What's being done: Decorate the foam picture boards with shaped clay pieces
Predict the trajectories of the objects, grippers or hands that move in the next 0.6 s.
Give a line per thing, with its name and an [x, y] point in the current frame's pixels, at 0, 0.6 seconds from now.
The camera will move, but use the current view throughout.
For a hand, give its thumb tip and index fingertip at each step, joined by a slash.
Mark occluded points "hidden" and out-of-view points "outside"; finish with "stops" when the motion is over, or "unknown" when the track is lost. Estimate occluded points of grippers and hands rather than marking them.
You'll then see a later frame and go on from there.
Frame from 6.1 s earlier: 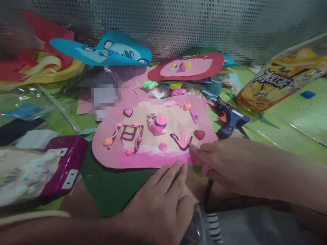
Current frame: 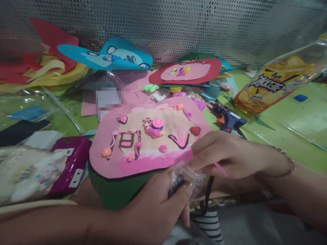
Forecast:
small clear plastic bag of dark clay: [186, 182] [193, 172]
pink clay sculpting tool: [219, 167] [210, 152]
left hand: [189, 183]/[185, 220] [185, 176]/[191, 181]
right hand: [201, 165]/[186, 179] [194, 157]/[189, 165]

